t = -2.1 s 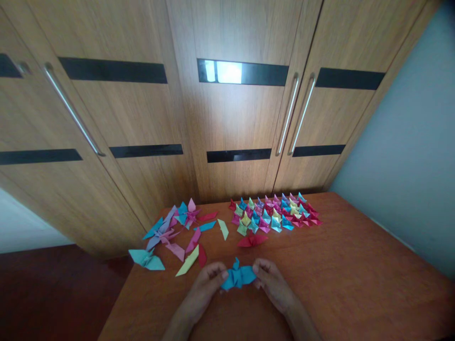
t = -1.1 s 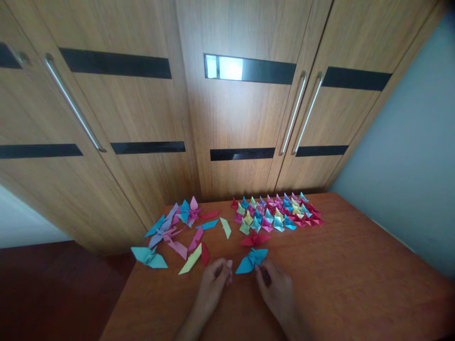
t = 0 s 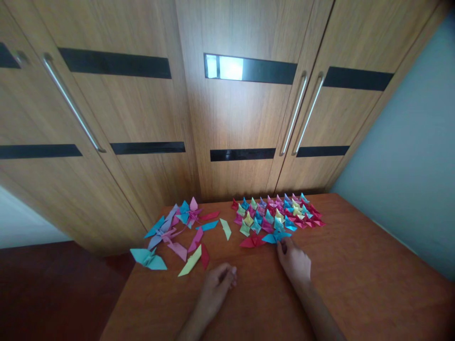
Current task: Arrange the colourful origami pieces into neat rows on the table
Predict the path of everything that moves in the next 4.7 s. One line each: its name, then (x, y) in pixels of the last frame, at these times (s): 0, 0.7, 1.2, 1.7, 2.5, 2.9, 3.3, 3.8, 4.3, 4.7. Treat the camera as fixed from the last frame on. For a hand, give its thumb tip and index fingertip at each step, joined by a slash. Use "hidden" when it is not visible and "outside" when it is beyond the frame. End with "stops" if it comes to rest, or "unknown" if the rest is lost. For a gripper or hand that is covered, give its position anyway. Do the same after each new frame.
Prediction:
mint green origami crane: (149, 259) (149, 259) (149, 259) (149, 258) (218, 262) (242, 266) (244, 271) (243, 283) (241, 271) (235, 261)
left hand: (236, 268)/(236, 284) (236, 269)/(236, 284) (224, 264)/(226, 267) (150, 259)/(144, 255) (209, 263)/(211, 262) (237, 278)/(240, 271) (232, 270)/(233, 260) (239, 281)/(239, 291) (228, 268)/(228, 278) (224, 260)/(224, 274)
right hand: (281, 244)/(283, 247) (282, 244)/(283, 247) (266, 254)/(265, 258) (258, 263)/(258, 270) (244, 270)/(241, 279) (245, 269)/(241, 272) (248, 271)/(247, 277) (250, 281)/(249, 288) (259, 262)/(261, 275) (263, 256)/(263, 268)

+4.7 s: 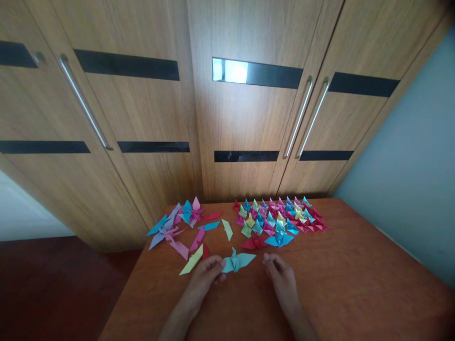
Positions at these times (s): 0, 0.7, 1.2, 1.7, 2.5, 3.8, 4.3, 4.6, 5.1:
mint green origami crane: (237, 261) (262, 256) (302, 239) stops
light pink origami crane: (170, 235) (170, 235) (170, 235) (170, 235) (170, 235) (170, 235) (171, 236) (197, 238) (244, 272)
left hand: (226, 260)/(225, 273) (230, 264)/(229, 277) (231, 264)/(231, 275) (231, 264)/(231, 275) (231, 264)/(231, 275) (173, 243)/(171, 240) (176, 243)/(177, 239) (194, 247)/(195, 250) (238, 279)/(234, 285)
right hand: (264, 257)/(264, 270) (268, 265)/(268, 270) (307, 247)/(308, 246) (304, 245)/(305, 245) (304, 243)/(305, 243) (257, 261)/(259, 272) (258, 260)/(260, 272) (259, 260)/(260, 273) (251, 268)/(249, 259)

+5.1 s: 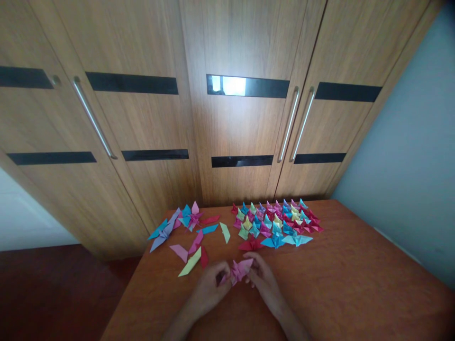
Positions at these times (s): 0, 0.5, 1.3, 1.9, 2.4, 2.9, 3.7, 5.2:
light pink origami crane: (239, 271) (239, 269) (237, 279) (237, 276) (231, 261) (235, 263) (281, 255) (319, 235)
left hand: (233, 278)/(229, 284) (232, 276)/(235, 274) (230, 281)/(231, 288) (226, 278)/(225, 282) (224, 265)/(224, 274) (230, 269)/(229, 281) (232, 270)/(233, 279) (232, 270)/(232, 279)
right hand: (246, 267)/(244, 259) (248, 267)/(246, 267) (247, 276)/(246, 283) (256, 266)/(259, 277) (255, 264)/(256, 274) (244, 269)/(244, 277) (288, 266)/(289, 266) (323, 242)/(326, 244)

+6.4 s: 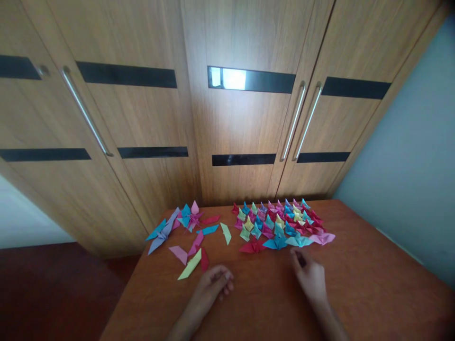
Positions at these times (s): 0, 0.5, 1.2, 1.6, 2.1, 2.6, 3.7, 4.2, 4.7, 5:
lavender origami crane: (163, 234) (163, 234) (165, 234) (225, 251) (247, 280) (245, 278) (238, 260) (244, 267) (254, 265) (304, 255)
left hand: (231, 273)/(232, 281) (174, 239)/(172, 239) (161, 242)/(156, 240) (215, 256)/(216, 250) (243, 281)/(243, 267) (243, 283)/(243, 283) (231, 265)/(231, 274) (238, 272)/(238, 282) (241, 278)/(240, 287) (241, 279)/(241, 288)
right hand: (294, 254)/(292, 253) (255, 268)/(252, 273) (255, 268)/(252, 273) (258, 264)/(254, 270) (251, 274)/(250, 272) (249, 280)/(249, 273) (267, 259)/(267, 269) (250, 277)/(248, 280) (261, 270)/(261, 277) (309, 266)/(310, 268)

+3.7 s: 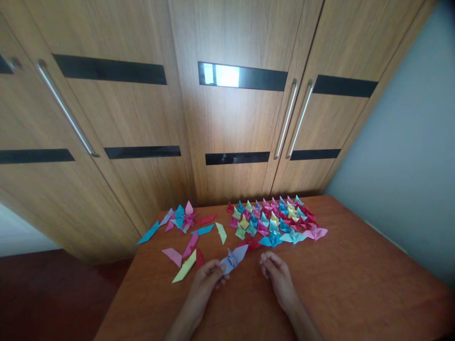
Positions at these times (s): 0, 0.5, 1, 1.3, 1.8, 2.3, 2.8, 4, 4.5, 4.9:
lavender origami crane: (232, 260) (240, 266) (249, 263) (298, 251) (313, 246) stops
magenta origami crane: (188, 221) (188, 221) (188, 221) (188, 221) (188, 221) (188, 221) (188, 221) (188, 222) (208, 249) (241, 276)
left hand: (227, 265)/(227, 274) (234, 271)/(233, 282) (237, 277)/(236, 286) (237, 279)/(237, 287) (236, 276)/(238, 285) (236, 276)/(238, 287) (237, 279)/(238, 288) (187, 226)/(185, 231) (200, 249)/(202, 252) (236, 275)/(238, 279)
right hand: (263, 257)/(262, 267) (246, 276)/(244, 279) (257, 269)/(257, 275) (303, 261)/(304, 263) (318, 252)/(320, 254) (317, 250)/(319, 254) (318, 252)/(320, 253) (244, 271)/(244, 279) (250, 268)/(245, 275) (248, 274)/(245, 270)

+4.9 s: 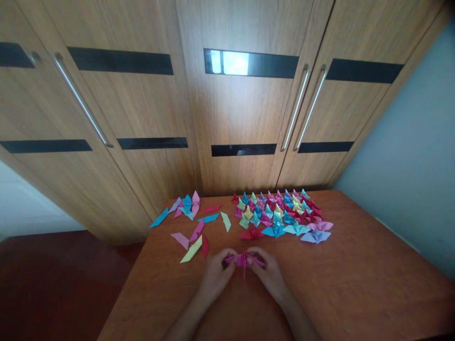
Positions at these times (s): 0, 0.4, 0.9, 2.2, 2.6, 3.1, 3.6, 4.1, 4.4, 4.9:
magenta origami crane: (242, 260) (243, 267) (242, 266) (241, 260) (237, 250) (243, 255) (288, 247) (293, 238) stops
left hand: (238, 259)/(240, 263) (240, 267)/(241, 275) (237, 261)/(239, 272) (229, 260)/(226, 267) (230, 253)/(228, 264) (238, 262)/(236, 269) (239, 266)/(239, 273) stops
right hand: (250, 258)/(246, 255) (248, 260)/(245, 263) (248, 261)/(247, 272) (264, 253)/(266, 267) (265, 250)/(265, 262) (250, 261)/(249, 267) (294, 256)/(293, 254) (299, 247)/(300, 247) stops

